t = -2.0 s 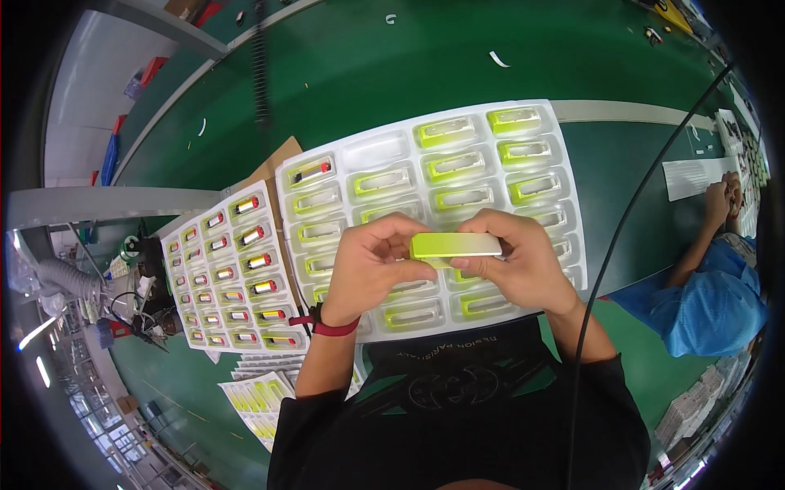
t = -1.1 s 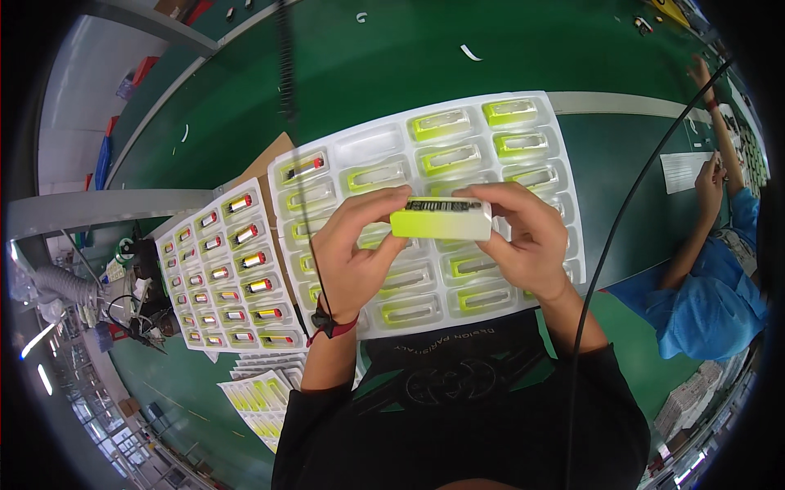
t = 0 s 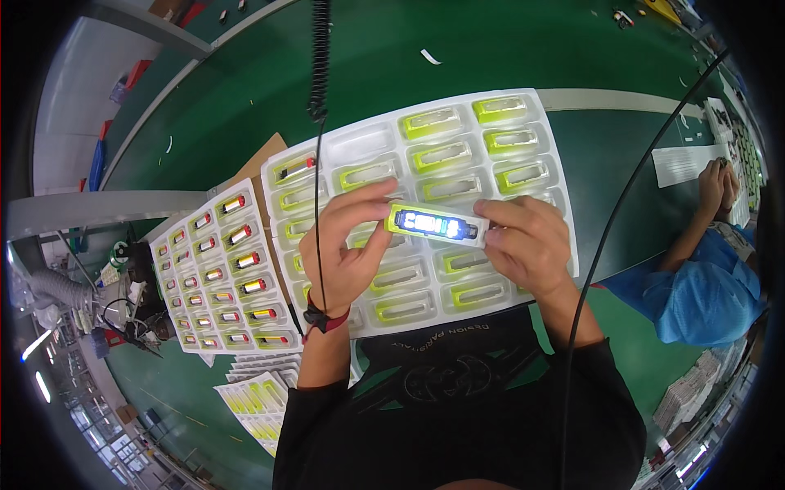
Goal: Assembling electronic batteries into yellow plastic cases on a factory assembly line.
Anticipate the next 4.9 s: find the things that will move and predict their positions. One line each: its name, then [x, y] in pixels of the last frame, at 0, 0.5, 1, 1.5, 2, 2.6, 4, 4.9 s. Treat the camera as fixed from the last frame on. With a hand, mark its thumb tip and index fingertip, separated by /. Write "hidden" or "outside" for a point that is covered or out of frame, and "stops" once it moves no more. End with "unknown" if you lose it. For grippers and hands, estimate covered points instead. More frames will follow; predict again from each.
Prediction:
yellow plastic case with battery: [437, 225] [393, 167] [358, 139] [369, 143] [369, 143] [367, 135] [347, 137] [355, 148]
left hand: [392, 226]/[383, 206] [378, 195]/[362, 164] [331, 140]/[330, 144] [328, 138]/[322, 139] [342, 225]/[337, 215] [351, 147]/[353, 129] [346, 155]/[348, 125] [338, 205]/[335, 186]
right hand: [477, 234]/[489, 227] [483, 186]/[481, 170] [477, 200]/[479, 184] [534, 185]/[540, 177] [587, 169]/[589, 163] [585, 165]/[588, 160] [582, 180]/[586, 175] [570, 87]/[570, 78]

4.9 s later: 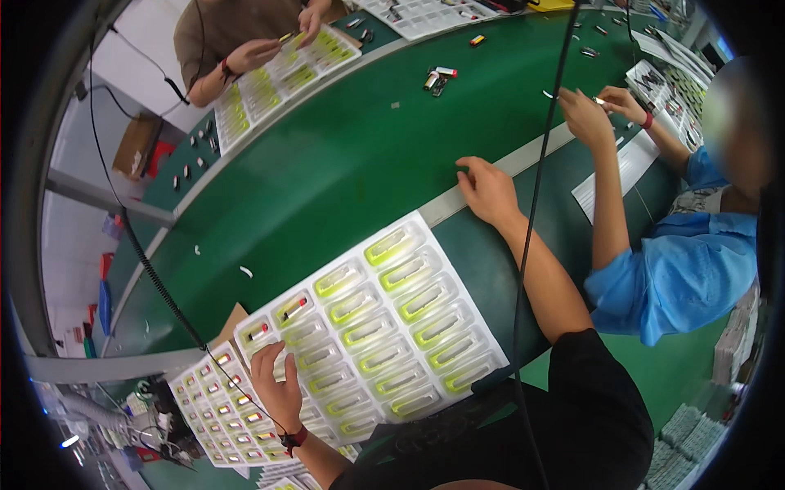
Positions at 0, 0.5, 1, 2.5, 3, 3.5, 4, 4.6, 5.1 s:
yellow plastic case: [339, 279] [339, 279] [339, 279] [340, 273] [321, 293] [323, 367] [330, 355] [338, 342] [344, 373]
silver battery module with red cap: hidden hidden hidden [371, 262] [381, 333] [365, 374] [356, 374] [374, 345] [368, 370]
left hand: [289, 359]/[281, 346] [288, 369]/[283, 359] [324, 393]/[318, 379] [335, 294]/[331, 276] [327, 296]/[325, 271] [326, 388]/[337, 365] [323, 369]/[327, 353] [344, 346]/[344, 325] [358, 379]/[343, 347]
right hand: [462, 174]/[460, 164] [469, 193]/[456, 182] [471, 195]/[464, 191] [373, 275]/[374, 260] [388, 332]/[371, 318] [367, 391]/[359, 362] [358, 384]/[350, 364] [390, 361]/[380, 333] [393, 375]/[373, 359]

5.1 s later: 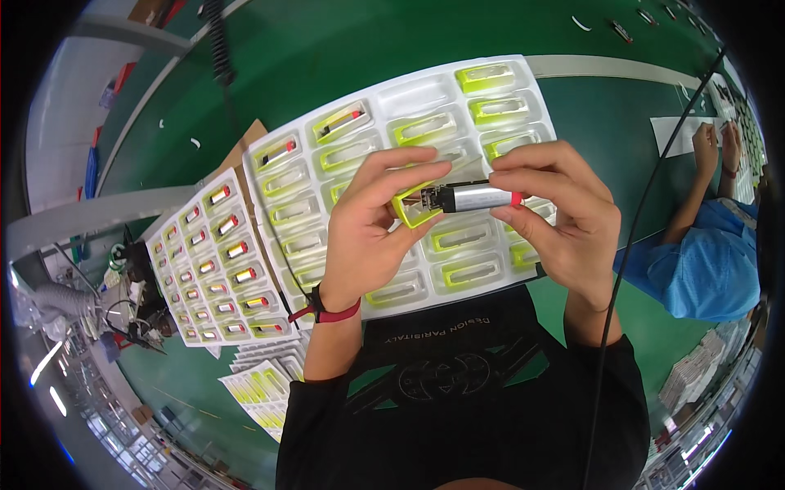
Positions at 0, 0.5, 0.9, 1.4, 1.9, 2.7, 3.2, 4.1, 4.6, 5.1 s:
yellow plastic case: [439, 194] [440, 211] [446, 207] [429, 206] [431, 199] [455, 227] [489, 206] [439, 161] [432, 164] [442, 162]
silver battery module with red cap: [472, 197] [443, 212] [445, 207] hidden hidden [454, 215] [490, 193] hidden hidden hidden
left hand: [436, 215]/[438, 160] [437, 232]/[440, 182] [442, 233]/[443, 179] [419, 217]/[420, 184] [411, 205]/[417, 180] [427, 214]/[406, 175] [449, 192]/[411, 153] [404, 164]/[407, 129] [399, 167]/[405, 135] [411, 162]/[421, 132]
right hand: [500, 213]/[494, 177] [473, 228]/[460, 195] [466, 201]/[476, 166] [448, 218]/[452, 188] [449, 200]/[444, 185] [480, 238]/[495, 198] [509, 236]/[549, 194] [461, 184]/[473, 157] [444, 185]/[461, 160] [458, 181]/[473, 155]

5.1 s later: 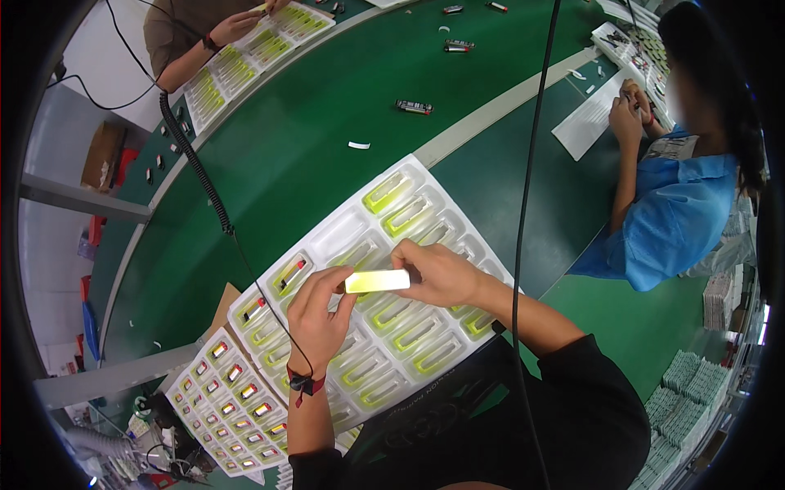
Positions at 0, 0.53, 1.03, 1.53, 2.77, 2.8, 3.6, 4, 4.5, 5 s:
yellow plastic case: [377, 282] [388, 274] [387, 278] [360, 242] hidden hidden [337, 228] stops
silver battery module with red cap: hidden hidden [385, 267] [360, 239] hidden hidden [338, 228] stops
yellow plastic case: [388, 191] [388, 191] [388, 191] [388, 191] [388, 191] [388, 191] [363, 294] [336, 353] [361, 323] [366, 319]
silver battery module with red cap: hidden hidden hidden hidden [433, 155] [445, 156] [418, 245] [386, 326] [378, 318] [375, 313]
left hand: [352, 292]/[348, 270] [362, 285]/[356, 264] [362, 285]/[356, 264] [344, 255]/[336, 248] [385, 203]/[379, 183] [385, 203]/[379, 181] [347, 296]/[352, 267] [362, 331]/[345, 295] [373, 337]/[355, 291] [378, 333]/[364, 290]
right hand: [395, 291]/[399, 265] [410, 279]/[415, 253] [409, 287]/[415, 260] [383, 235]/[382, 218] [441, 147]/[418, 147] [454, 149]/[430, 146] [430, 250]/[387, 227] [403, 334]/[372, 310] [402, 326]/[381, 309] [406, 315]/[378, 303]

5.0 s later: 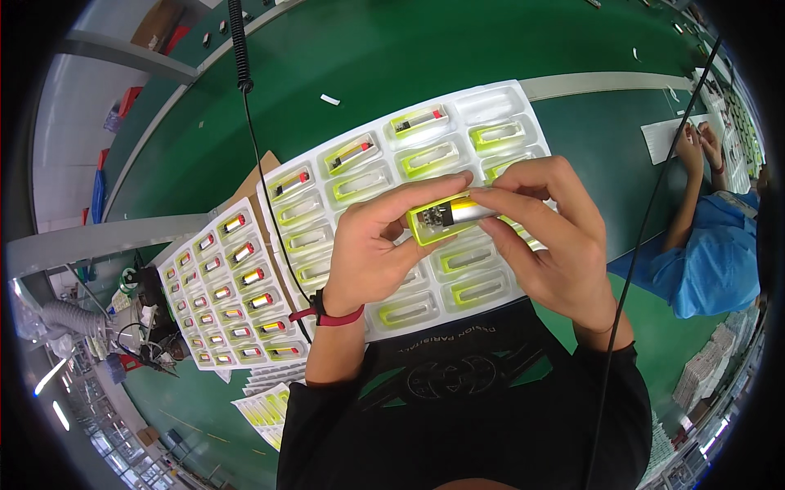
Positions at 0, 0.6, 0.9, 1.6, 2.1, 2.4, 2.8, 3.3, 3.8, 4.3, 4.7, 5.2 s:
yellow plastic case: [456, 212] [458, 208] [457, 189] [462, 200] [460, 195] [463, 200] [463, 231] [502, 186] [530, 167] [561, 218] [525, 202] [513, 187]
silver battery module with red cap: [464, 211] [458, 207] [468, 192] hidden hidden hidden hidden [506, 192] [530, 196] [566, 203] [539, 200] [515, 198]
left hand: [452, 237]/[457, 181] [451, 233]/[458, 179] [438, 215]/[447, 174] [440, 210]/[444, 182] [439, 200]/[441, 181] [439, 199]/[438, 187] [440, 235]/[441, 214] [469, 193]/[469, 172] [486, 165]/[489, 132] [510, 211]/[491, 179] [487, 234]/[472, 162] [481, 195]/[471, 163]
right hand: [496, 224]/[483, 195] [482, 210]/[486, 177] [472, 200]/[475, 169] [471, 221]/[477, 204] [463, 212]/[467, 200] [466, 212]/[472, 198] [469, 247]/[460, 231] [499, 202]/[490, 194] [527, 180]/[543, 155] [550, 243]/[610, 238] [518, 228]/[523, 168] [509, 208]/[506, 156]

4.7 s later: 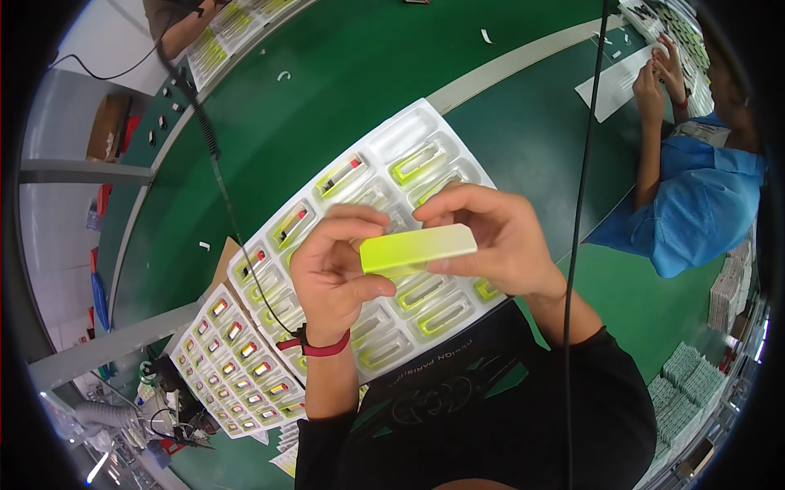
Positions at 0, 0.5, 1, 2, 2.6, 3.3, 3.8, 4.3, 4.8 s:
yellow plastic case: [417, 249] [419, 227] [407, 125] [405, 136] stops
silver battery module with red cap: [429, 245] [420, 239] [408, 129] [406, 136] stops
yellow plastic case: [263, 285] [263, 285] [263, 285] [271, 279] [290, 303] [335, 303] [339, 271] [353, 288] [361, 282]
silver battery module with red cap: hidden hidden hidden [417, 190] [353, 284] [366, 284] [375, 277] [363, 284] [363, 279]
left hand: [401, 282]/[366, 221] [395, 242]/[383, 211] [391, 136]/[383, 132] [270, 291]/[261, 276] [285, 333]/[273, 290] [353, 310]/[339, 277] [357, 300]/[327, 250] [364, 307]/[348, 264] [367, 302]/[350, 258]
right hand: [430, 267]/[416, 210] [431, 242]/[417, 189] [411, 110]/[412, 96] [423, 171]/[396, 175] [366, 297]/[341, 267] [389, 292]/[359, 271] [399, 291]/[374, 260] [391, 294]/[357, 275] [388, 276]/[371, 244]

